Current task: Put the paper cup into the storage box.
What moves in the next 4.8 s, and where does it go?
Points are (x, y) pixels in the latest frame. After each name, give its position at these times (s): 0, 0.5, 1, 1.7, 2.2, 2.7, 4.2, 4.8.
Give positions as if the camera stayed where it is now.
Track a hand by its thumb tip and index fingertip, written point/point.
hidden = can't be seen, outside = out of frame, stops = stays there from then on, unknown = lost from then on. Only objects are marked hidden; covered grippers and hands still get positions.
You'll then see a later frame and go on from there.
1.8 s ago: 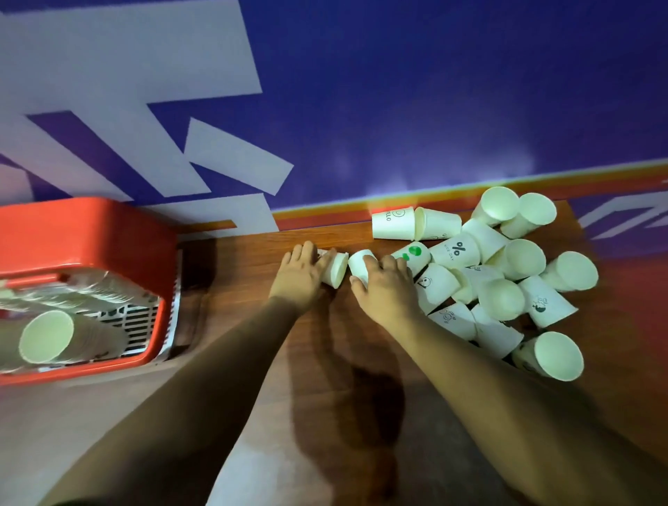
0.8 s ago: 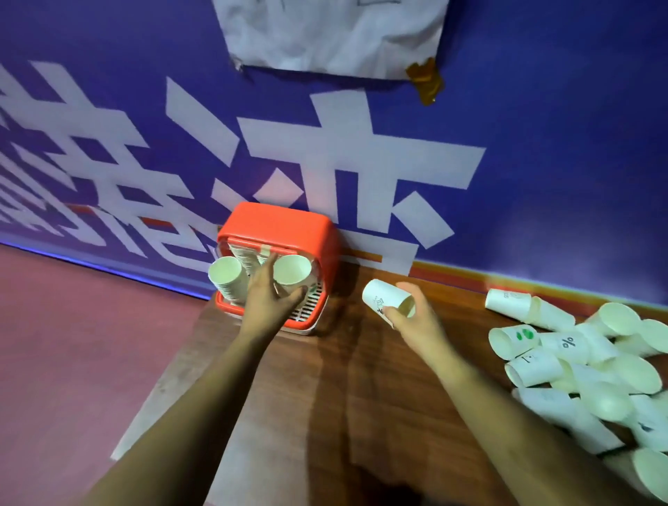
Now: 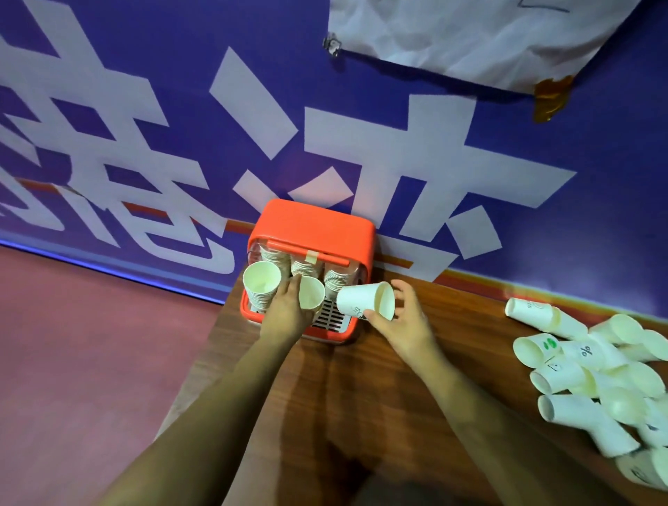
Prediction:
white paper cup: (309, 293) (295, 295) hidden hidden hidden hidden hidden hidden
white paper cup with dark print: (365, 300) (313, 290) (306, 294) stops
white paper cup with small drawing: (566, 410) (566, 410) (566, 410) (566, 410) (566, 410) (573, 419) (290, 291) (260, 277)
white paper cup with panda face: (645, 467) (645, 467) (645, 467) (645, 467) (645, 467) (643, 464) (411, 345) (367, 302)
left hand: (316, 312)/(297, 276) (288, 297)/(299, 291) (291, 299)/(297, 287) (396, 385)/(387, 370) (613, 443)/(596, 408) (590, 444)/(580, 398) (309, 319)/(282, 277) (310, 311)/(293, 273)
right hand: (364, 314)/(388, 283) (306, 314)/(322, 273) (301, 314)/(320, 277) (501, 404)/(512, 383) outside (655, 493)/(654, 483) (413, 356)/(428, 326) (363, 306)/(383, 281)

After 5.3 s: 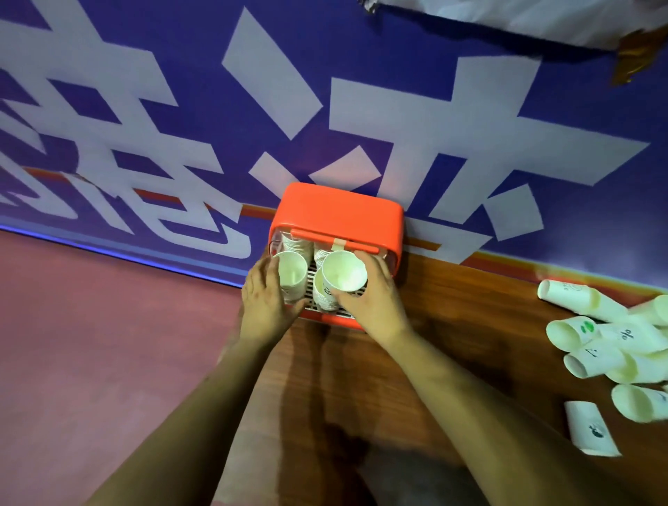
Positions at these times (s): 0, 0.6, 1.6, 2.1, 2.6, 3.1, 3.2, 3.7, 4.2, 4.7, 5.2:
white paper cup with panda face: (343, 273) (325, 285) (321, 279) stops
white paper cup with black logo: (591, 428) (591, 428) (591, 428) (591, 428) (578, 441) (586, 399) (577, 397) (538, 363) (383, 309) (356, 291) (354, 297)
white paper cup with panda print: outside outside outside outside outside outside outside outside (544, 349) (458, 313) (413, 298)
left hand: (307, 303)/(276, 261) (291, 293)/(274, 257) (365, 354)/(349, 336) (619, 407)/(594, 376) (638, 456)/(641, 430) outside/(647, 388) (666, 434)/(636, 388) (625, 395)/(586, 356) (437, 339)/(403, 308) (388, 309)/(360, 283) (387, 312)/(356, 290)
right hand: (333, 292)/(354, 256) (322, 303)/(338, 270) (471, 368)/(485, 347) (666, 450)/outside (662, 466)/(655, 454) outside outside outside (559, 361)/(576, 335) (463, 325)/(483, 298) (416, 312)/(432, 280)

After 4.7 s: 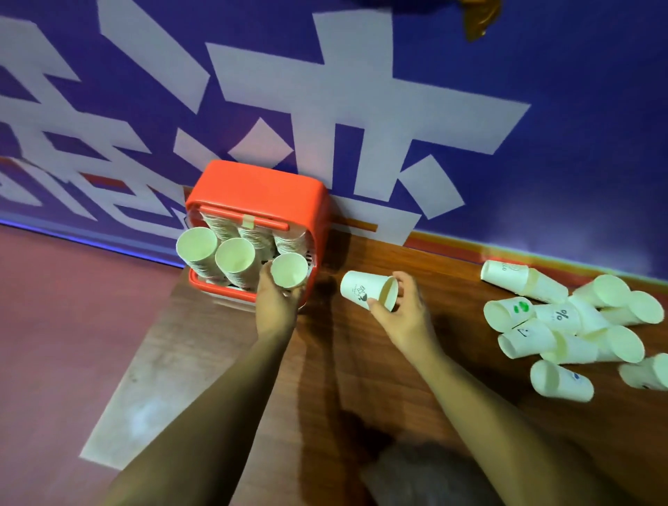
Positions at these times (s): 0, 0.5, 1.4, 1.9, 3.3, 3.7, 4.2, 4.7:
white paper cup with panda print: (369, 290) (328, 276) (287, 277) (287, 280) (287, 280) (287, 280) (287, 280) hidden
white paper cup with line drawing: (526, 339) (526, 339) (526, 339) (526, 339) (536, 351) (516, 359) (370, 302) (283, 261)
white paper cup with blue logo: (562, 382) (562, 382) (562, 382) (562, 382) (544, 389) (538, 397) (425, 319) (347, 291)
left hand: (303, 286)/(276, 261) (308, 291)/(280, 269) (269, 281)/(273, 272) (267, 292)/(266, 285) (542, 358)/(536, 330) (529, 364)/(513, 333) (378, 306)/(363, 282) (293, 281)/(265, 246)
right hand: (368, 301)/(393, 275) (326, 289)/(346, 257) (293, 292)/(299, 259) (303, 297)/(315, 270) (560, 405)/(559, 372) (547, 410)/(554, 380) (426, 326)/(439, 300) (340, 293)/(358, 266)

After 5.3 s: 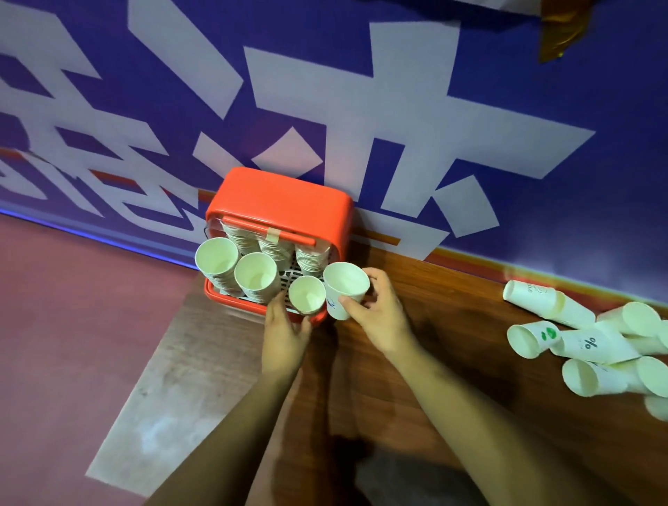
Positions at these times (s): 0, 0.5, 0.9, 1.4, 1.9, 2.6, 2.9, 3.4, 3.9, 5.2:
white paper cup with blue logo: (344, 288) (305, 284) (308, 293) (304, 293) (304, 293) (304, 293) (304, 293) (304, 293) hidden hidden
white paper cup with green logo: (533, 338) (533, 338) (533, 338) (533, 338) (533, 338) (525, 346) (490, 363) (389, 337) (303, 283) hidden
white paper cup with dark emblem: (595, 378) (595, 378) (595, 378) (595, 378) (595, 378) (573, 387) (562, 399) (498, 364) (396, 324) (310, 285)
left hand: (308, 319)/(286, 292) (299, 297)/(287, 270) (304, 304)/(294, 282) (365, 318)/(362, 312) (546, 358)/(518, 324) (538, 363)/(509, 340) (507, 379)/(469, 348) (403, 356)/(372, 329) (323, 296)/(289, 265) (303, 295)/(297, 263)
right hand: (340, 299)/(357, 272) (304, 306)/(312, 270) (312, 309)/(321, 276) (442, 327)/(454, 300) (619, 404)/(627, 377) (595, 408)/(596, 375) (568, 419)/(584, 385) (506, 373)/(526, 337) (393, 330)/(416, 300) (305, 307)/(320, 271)

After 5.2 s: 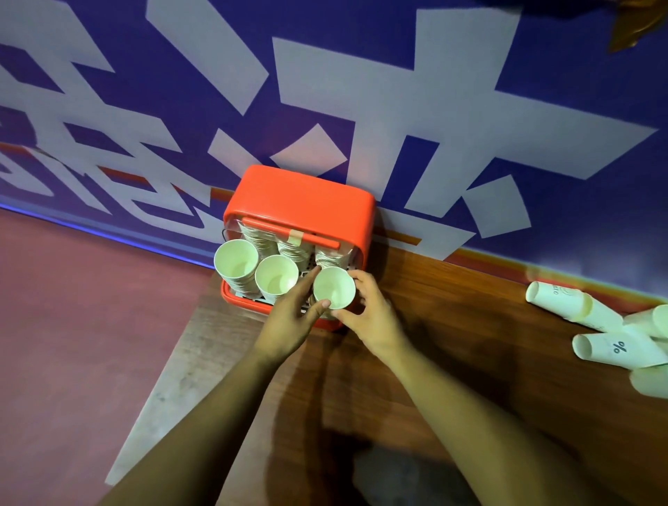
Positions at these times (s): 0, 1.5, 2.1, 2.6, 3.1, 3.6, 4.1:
white paper cup with dark emblem: (334, 289) (349, 304) (349, 304) (349, 304) (349, 304) hidden hidden
white paper cup with percent sign: (608, 348) (608, 348) (617, 357) (598, 363) (457, 318) (333, 279) (332, 294)
white paper cup: outside outside outside outside (541, 359) (440, 316) (382, 282)
left hand: (328, 301)/(320, 267) (615, 380)/(595, 354) (622, 373)/(614, 343) (623, 385)/(602, 344) (478, 345)/(452, 303) (348, 309)/(323, 262) (337, 316)/(315, 276)
right hand: (330, 312)/(345, 275) outside outside outside (562, 372)/(590, 341) (444, 326)/(479, 288) (376, 295)/(413, 253)

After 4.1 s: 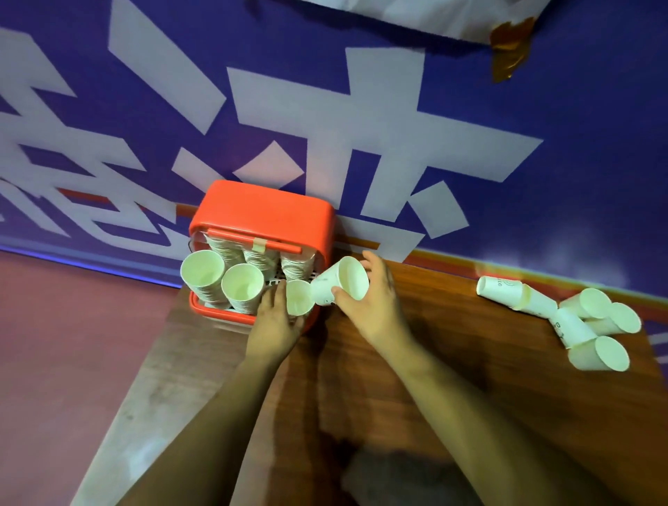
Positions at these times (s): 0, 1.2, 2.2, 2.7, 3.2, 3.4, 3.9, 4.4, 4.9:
white paper cup: (340, 281) (294, 298) (297, 300) (297, 300) (297, 300) (297, 300) hidden hidden hidden
white paper cup with round logo and lettering: (500, 290) (500, 290) (500, 290) (508, 291) (494, 319) (489, 313) (322, 287) (297, 279) (295, 296)
white paper cup: (599, 355) (599, 355) (599, 355) (591, 349) (585, 358) (562, 342) (421, 321) (378, 314) (333, 286)
left hand: (303, 317)/(280, 282) (280, 305)/(280, 293) (491, 319)/(476, 299) (519, 312)/(512, 274) (512, 336)/(495, 293) (510, 327)/(492, 287) (346, 317)/(313, 266) (304, 307)/(280, 262) (302, 316)/(280, 281)
right hand: (333, 290)/(365, 251) (298, 315)/(307, 277) (582, 344)/(602, 325) (597, 358)/(622, 336) (591, 364)/(617, 342) (569, 353)/(593, 325) (422, 333)/(444, 293) (372, 322)/(399, 285) (328, 305)/(350, 265)

